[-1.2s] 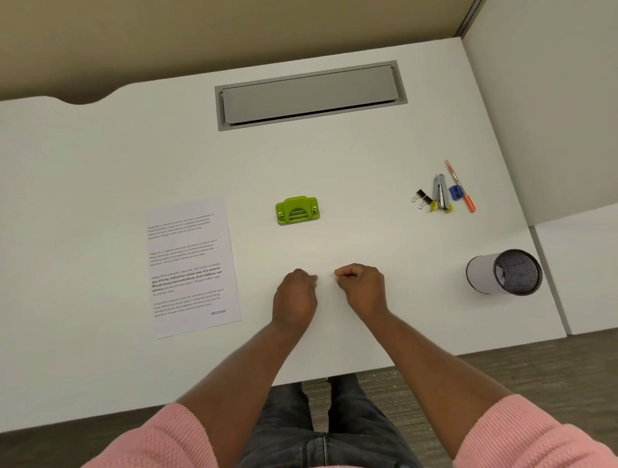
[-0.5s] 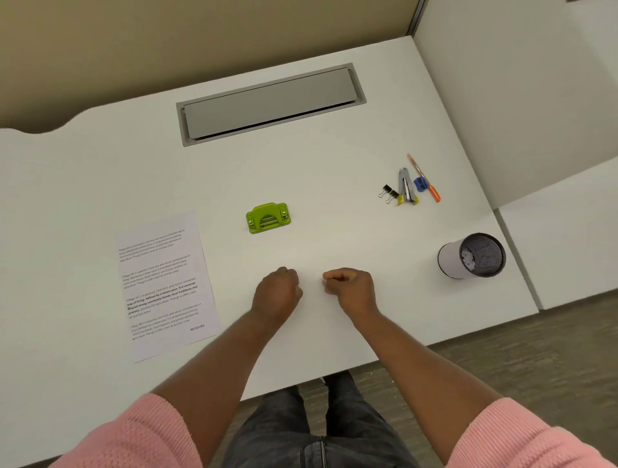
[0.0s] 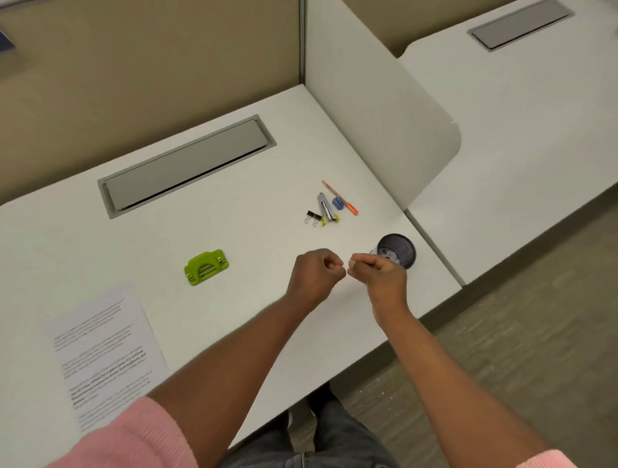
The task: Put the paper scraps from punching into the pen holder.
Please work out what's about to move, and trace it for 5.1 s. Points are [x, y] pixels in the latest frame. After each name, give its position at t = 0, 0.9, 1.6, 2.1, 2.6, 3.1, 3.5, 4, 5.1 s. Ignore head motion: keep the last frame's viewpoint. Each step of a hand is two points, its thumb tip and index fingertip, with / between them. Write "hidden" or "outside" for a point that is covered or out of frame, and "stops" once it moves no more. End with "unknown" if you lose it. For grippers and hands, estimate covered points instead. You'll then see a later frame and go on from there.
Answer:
tiny white paper scraps: [349, 267] [398, 240] hidden hidden hidden hidden hidden hidden hidden
tiny white paper scraps: hidden hidden hidden hidden hidden [232, 330] [228, 342] [254, 312] [248, 299]
left hand: [342, 269]/[345, 268] [387, 241]/[395, 238] [370, 256]/[358, 229] [252, 332]/[229, 309] [218, 358]/[210, 344] [216, 320]/[207, 301] [211, 331]/[214, 322] [205, 311]/[204, 303] [234, 341]/[236, 346]
right hand: [356, 265]/[357, 257] [410, 247]/[400, 244] [375, 256]/[388, 232] [290, 306]/[293, 279] [252, 335]/[247, 317] [239, 329]/[237, 329] [248, 344]/[245, 349] [258, 315]/[256, 311] [256, 305]/[252, 300]

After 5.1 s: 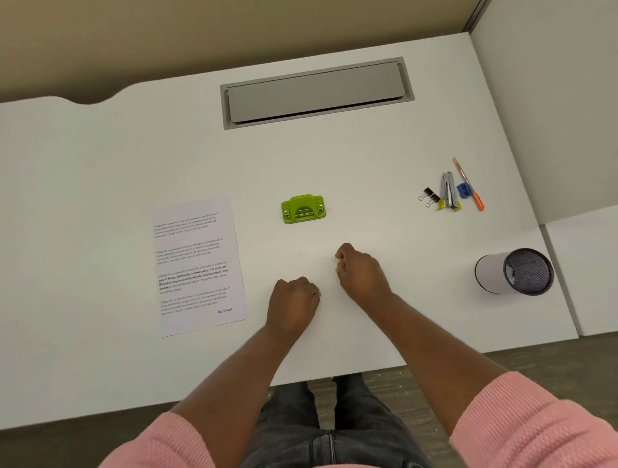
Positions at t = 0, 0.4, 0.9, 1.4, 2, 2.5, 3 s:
tiny white paper scraps: [338, 258] [325, 273] hidden hidden [431, 269] [545, 261] hidden
tiny white paper scrap: [299, 254] [299, 254] [296, 253] hidden hidden [522, 248] hidden
left hand: [313, 293]/[312, 298] [296, 272]/[295, 278] [293, 251]/[293, 257] [294, 256]/[292, 255] [312, 250]/[308, 253] [533, 256]/[528, 262] [548, 264]/[539, 257]
right hand: [344, 266]/[341, 260] [330, 280]/[327, 276] [328, 288]/[321, 277] [332, 290]/[324, 281] [433, 268]/[443, 262] [555, 264]/[569, 257] [558, 272]/[557, 266]

